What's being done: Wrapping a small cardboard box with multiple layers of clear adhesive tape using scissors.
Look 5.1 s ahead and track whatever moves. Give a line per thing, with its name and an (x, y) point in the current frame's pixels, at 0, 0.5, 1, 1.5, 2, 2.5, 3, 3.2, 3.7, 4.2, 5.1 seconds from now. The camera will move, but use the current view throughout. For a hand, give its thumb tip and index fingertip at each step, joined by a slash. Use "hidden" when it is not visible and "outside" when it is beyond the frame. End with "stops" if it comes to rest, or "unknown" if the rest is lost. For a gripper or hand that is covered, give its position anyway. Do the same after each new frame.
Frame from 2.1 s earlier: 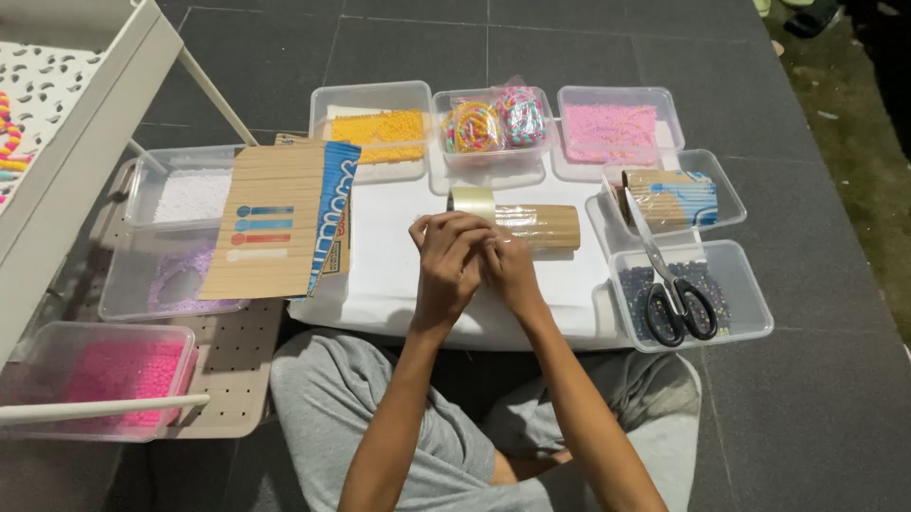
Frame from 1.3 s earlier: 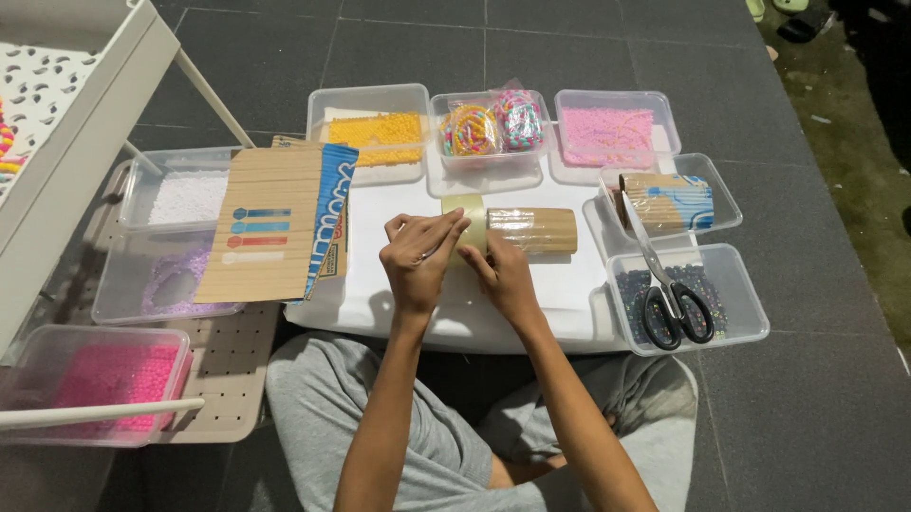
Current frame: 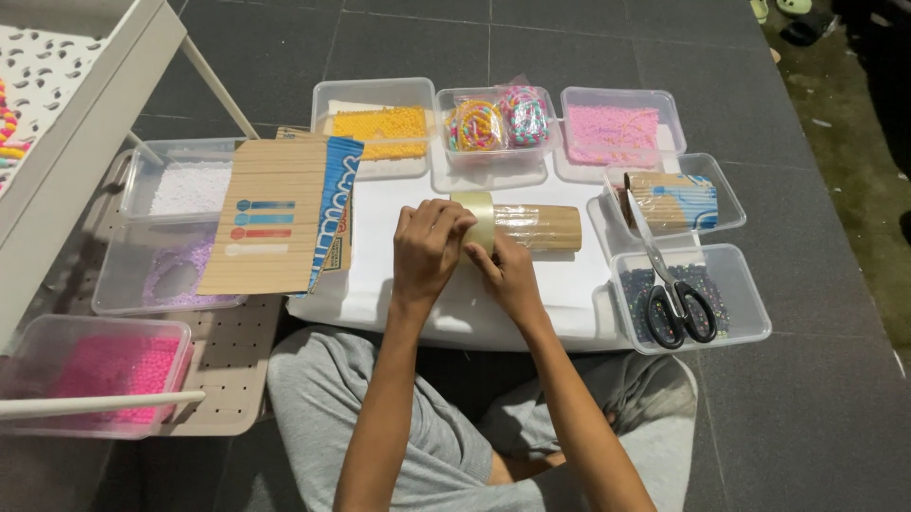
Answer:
roll of clear tape: (473, 220) (473, 219) (474, 218) (475, 217) (481, 223) (482, 226) (481, 227) (481, 228) (474, 229) (475, 243) (471, 234)
black-handled scissors: (666, 282) (666, 282) (666, 282) (666, 282) (666, 282) (665, 279) (686, 262) (667, 324) (574, 252) (588, 251) (562, 236)
left hand: (482, 217)/(472, 219) (475, 212)/(476, 195) (484, 221)/(481, 220) (483, 227)/(486, 232) (488, 221)/(490, 223) (488, 228)/(488, 220) (489, 227)/(487, 219) (490, 224)/(486, 220) (492, 223)/(486, 220) (480, 215)/(474, 215) (442, 192)/(427, 187)
right hand: (465, 244)/(475, 253) (465, 244)/(479, 252) (466, 244)/(480, 250) (471, 237)/(480, 243) (506, 270)/(511, 256) (667, 327)/(677, 298) (683, 320)/(728, 267) (632, 309)/(664, 261) (571, 292)/(580, 224) (627, 288)/(598, 218) (587, 262)/(574, 220)

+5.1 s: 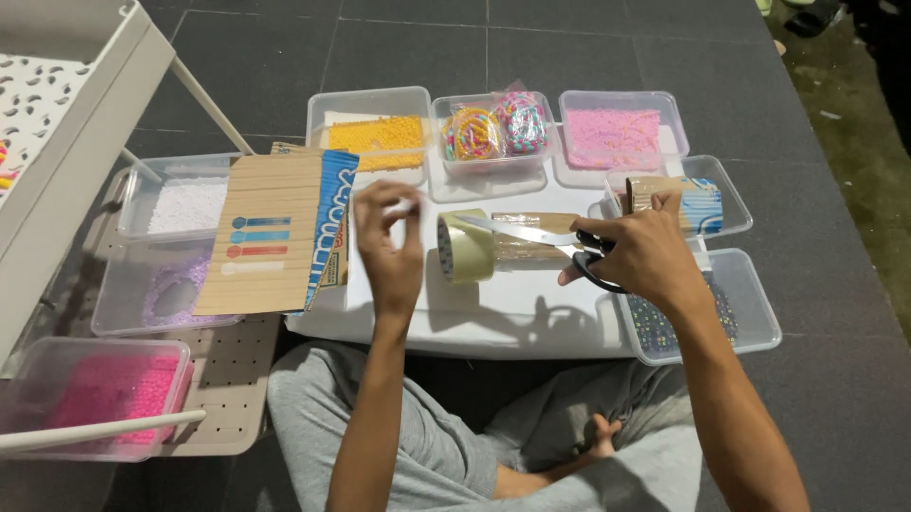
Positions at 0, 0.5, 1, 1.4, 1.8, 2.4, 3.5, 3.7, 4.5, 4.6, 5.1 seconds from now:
roll of clear tape: (465, 246) (423, 219) (422, 222) (423, 230) stops
black-handled scissors: (561, 242) (640, 249) (661, 278) (670, 282) (667, 292) stops
left hand: (434, 204)/(418, 199) (452, 249)/(436, 187) (444, 262)/(468, 191) (515, 242)/(515, 230) (519, 242)/(522, 235) (559, 269)/(541, 216) (507, 268)/(496, 218) (509, 269)/(496, 223) (528, 251)/(510, 240) (528, 251)/(513, 246) (524, 253)/(515, 248)
right hand: (586, 268)/(571, 226) (616, 280)/(651, 260) (661, 323)/(696, 286) (669, 302)/(678, 278) (523, 247)/(529, 237) (559, 221)/(560, 216) (526, 213)/(528, 191) (529, 229)/(518, 220) (541, 254)/(531, 224) (538, 255)/(526, 224) (533, 256)/(525, 226)

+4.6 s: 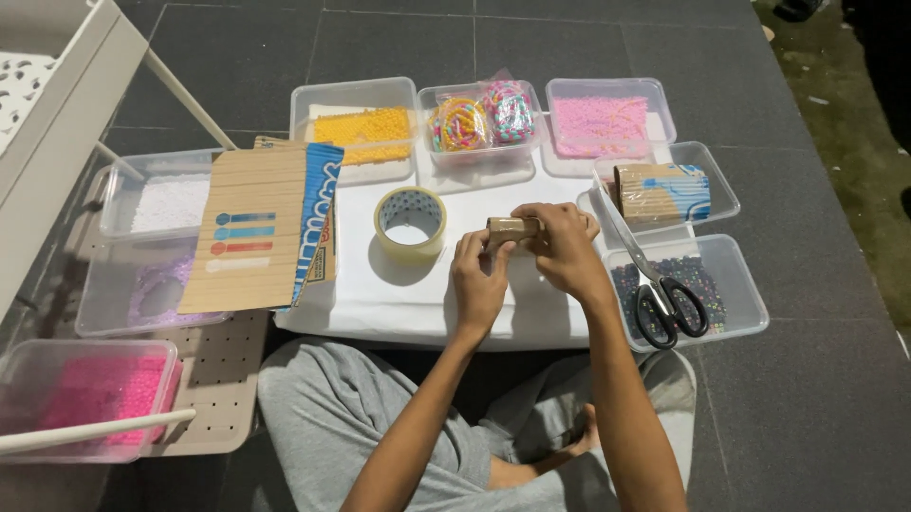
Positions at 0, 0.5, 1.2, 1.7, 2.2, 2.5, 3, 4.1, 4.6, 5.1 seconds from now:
roll of clear tape: (410, 225) (410, 225) (410, 225) (410, 225) (456, 215) (450, 230) (450, 233) (470, 231) (469, 236) (465, 229)
left hand: (516, 242)/(502, 238) (513, 245)/(504, 240) (492, 233)/(497, 236) (474, 246)/(468, 228) (461, 233)/(446, 225) (463, 234)/(437, 204) (456, 227)/(451, 228) (472, 229)/(479, 220) (475, 240)/(481, 224) (472, 236)/(479, 222)
right hand: (527, 246)/(515, 216) (522, 248)/(514, 217) (541, 245)/(519, 226) (535, 248)/(523, 217) (461, 268)/(477, 232) (465, 271)/(460, 255) (454, 268)/(461, 268) (471, 263)/(477, 264) (484, 290)/(484, 266) (640, 322)/(657, 298)

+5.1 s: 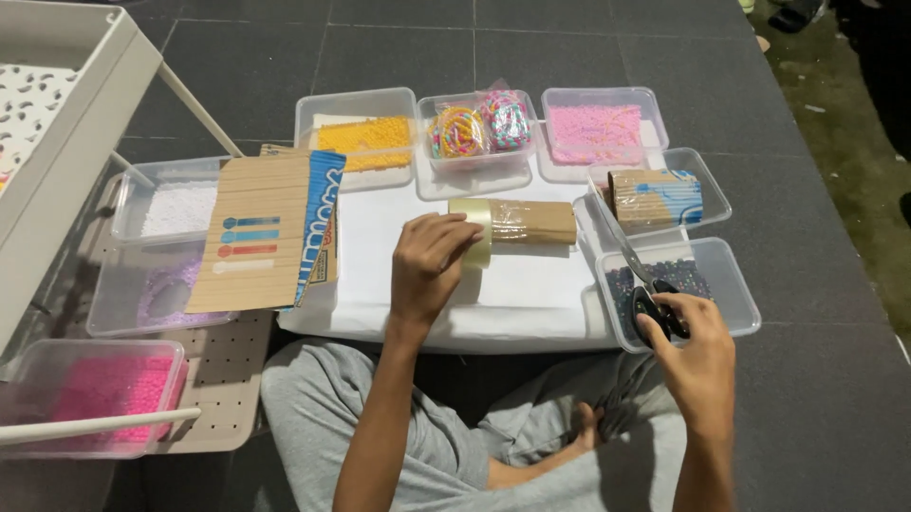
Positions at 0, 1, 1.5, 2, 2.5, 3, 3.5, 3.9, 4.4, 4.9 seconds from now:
roll of clear tape: (468, 233) (473, 234) (471, 235) (475, 237) (411, 226) stops
black-handled scissors: (646, 283) (586, 263) (555, 250) (554, 243) (639, 238) (655, 268) (658, 282) stops
left hand: (475, 241)/(482, 227) (486, 245)/(489, 235) (490, 240)/(488, 237) (469, 226)/(372, 175) (437, 250)/(418, 188) (422, 262)/(443, 187) (494, 240)/(494, 223) (523, 248)/(513, 233) (519, 252)/(509, 230) (512, 255)/(481, 212)
right hand: (641, 322)/(657, 299) (591, 328)/(602, 237) (581, 286)/(556, 228) (583, 269)/(569, 232) (621, 266)/(649, 236) (659, 315)/(686, 275) (678, 301)/(699, 276) (516, 250)/(524, 241) (519, 240)/(518, 241) (534, 227)/(535, 229)

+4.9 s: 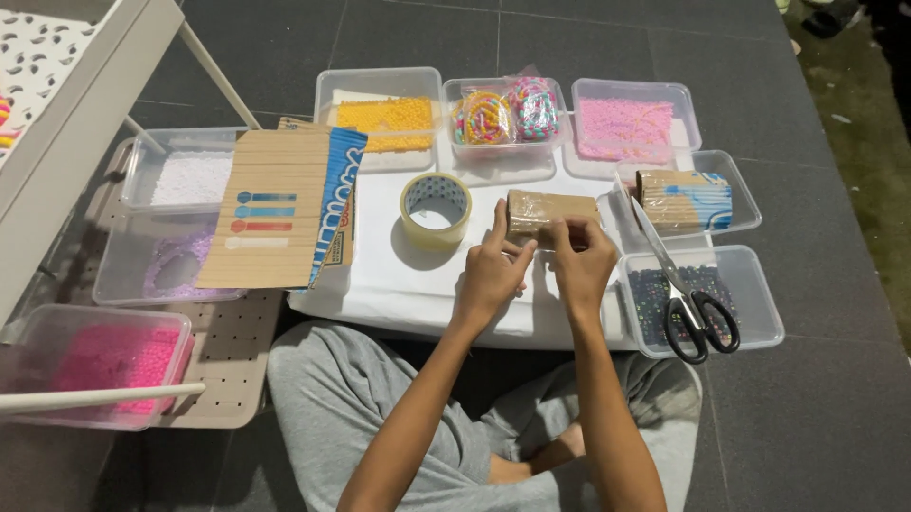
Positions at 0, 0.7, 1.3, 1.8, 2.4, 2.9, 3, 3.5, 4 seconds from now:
small plain brown cardboard box: (552, 216) (554, 212) (552, 211) (551, 214) (556, 222) (556, 218) (549, 213) (536, 217) (524, 215)
left hand: (529, 248)/(499, 201) (530, 250)/(536, 218) (527, 245)/(534, 221) (522, 244)/(507, 209) (517, 241)/(510, 226) (516, 246)/(500, 220) (514, 247)/(490, 216) (517, 251)/(511, 246) (512, 252)/(476, 216)
right hand: (553, 220)/(553, 222) (547, 220)/(555, 225) (553, 235)/(541, 206) (541, 238)/(545, 209) (516, 221)/(514, 202) (511, 224)/(511, 200) (506, 222)/(518, 208) (522, 247)/(516, 235) (545, 222)/(587, 196)

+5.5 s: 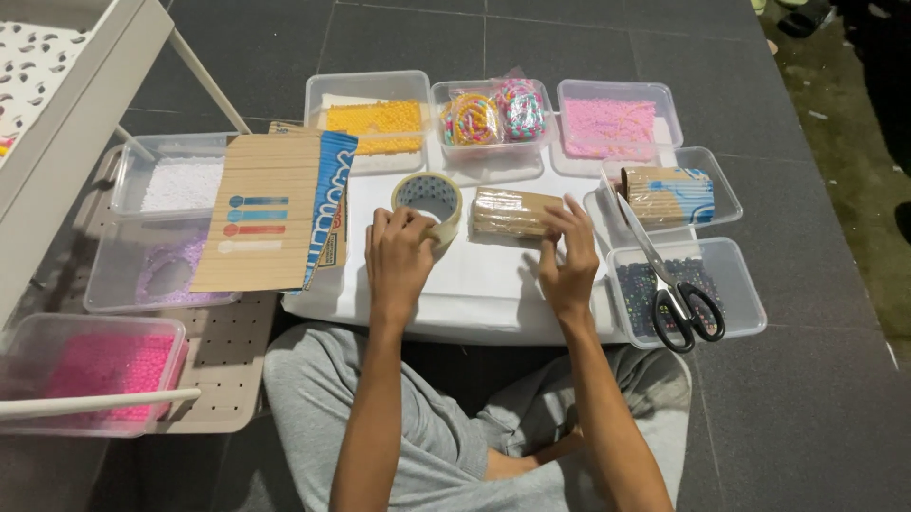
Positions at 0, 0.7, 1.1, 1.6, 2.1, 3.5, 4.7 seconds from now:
roll of clear tape: (427, 208) (463, 223) (460, 222) (459, 229) (454, 223) (461, 220) (467, 228)
left hand: (434, 243)/(435, 230) (482, 238)/(442, 183) (494, 229)/(489, 219) (466, 225)/(459, 200) (484, 238)/(479, 235) (470, 266)/(480, 259) (470, 205)/(465, 203)
right hand: (553, 231)/(541, 221) (468, 256)/(469, 251) (469, 268)/(472, 263) (463, 266)/(468, 260) (465, 270)/(470, 267) (464, 262)/(470, 258) (466, 272)/(469, 258)

